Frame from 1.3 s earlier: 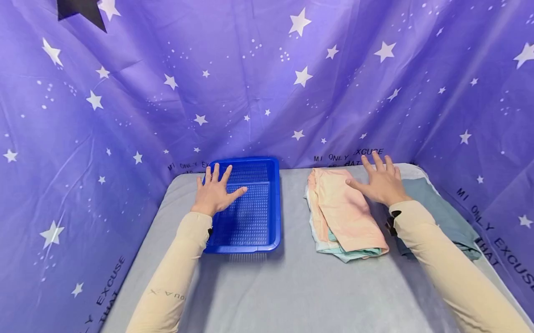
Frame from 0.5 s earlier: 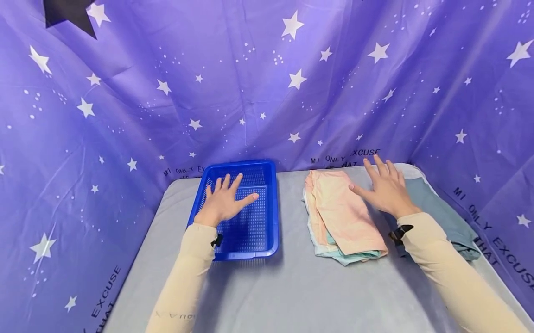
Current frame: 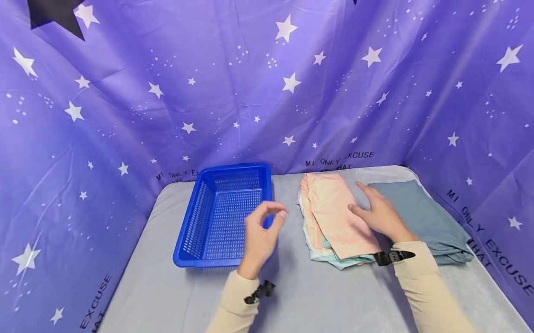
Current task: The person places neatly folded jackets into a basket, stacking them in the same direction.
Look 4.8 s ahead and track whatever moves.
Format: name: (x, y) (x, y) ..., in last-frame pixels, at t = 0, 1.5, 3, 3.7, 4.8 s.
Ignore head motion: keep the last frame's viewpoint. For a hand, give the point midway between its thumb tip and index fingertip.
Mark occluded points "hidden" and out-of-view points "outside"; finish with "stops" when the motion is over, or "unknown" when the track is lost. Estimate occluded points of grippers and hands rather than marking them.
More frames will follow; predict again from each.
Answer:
pink-topped stack of folded clothes: (335, 219) (333, 220) (329, 224) (326, 224) (304, 204)
left hand: (288, 209) (304, 214) (322, 224) (320, 218) (293, 197)
right hand: (358, 194) (361, 211) (357, 221) (354, 215) (329, 192)

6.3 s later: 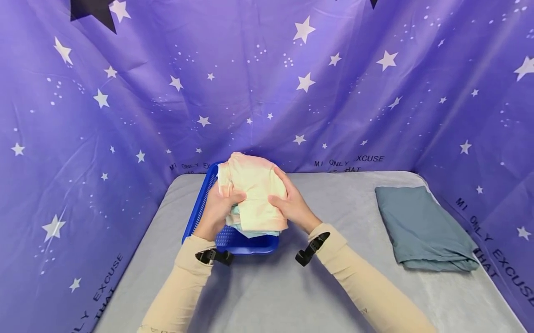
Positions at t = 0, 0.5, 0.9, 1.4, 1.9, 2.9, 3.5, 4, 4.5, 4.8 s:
pink-topped stack of folded clothes: (253, 194) (246, 198) (244, 199) (243, 202) (241, 207) (245, 211) stops
left hand: (243, 185) (238, 190) (237, 192) (234, 193) (237, 202) (243, 207) (240, 210) (238, 212) (237, 206) (239, 184)
right hand: (275, 182) (264, 186) (258, 187) (256, 190) (256, 194) (253, 209) (261, 217) (269, 238) (262, 222) (278, 207)

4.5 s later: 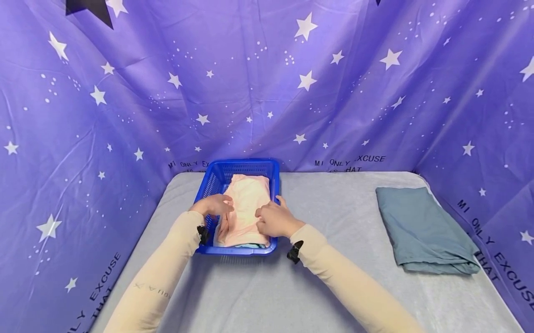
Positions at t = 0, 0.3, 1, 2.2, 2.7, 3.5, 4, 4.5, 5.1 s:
folded gray-blue jacket: (422, 230) (422, 230) (422, 230) (419, 230) (418, 230) (413, 230) (399, 223) (374, 217) (340, 213)
left hand: (236, 205) (238, 184) (330, 214) (402, 234) (400, 234) (400, 232) (385, 223) (359, 217) (326, 214)
right hand: (261, 223) (277, 208) (393, 209) (457, 231) (450, 229) (447, 231) (429, 228) (402, 220) (366, 212)

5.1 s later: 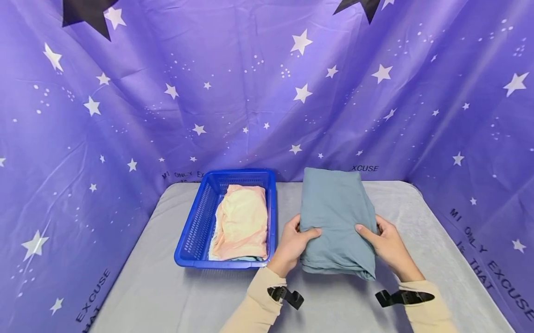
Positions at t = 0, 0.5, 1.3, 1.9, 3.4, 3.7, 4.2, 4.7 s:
folded gray-blue jacket: (337, 222) (315, 216) (287, 210) (262, 207) (241, 218) stops
left hand: (323, 223) (300, 215) (272, 209) (248, 204) (225, 211) (228, 212) (237, 216) (239, 218)
right hand: (363, 221) (341, 214) (312, 210) (290, 206) (269, 223) (265, 224) (262, 228) (263, 230)

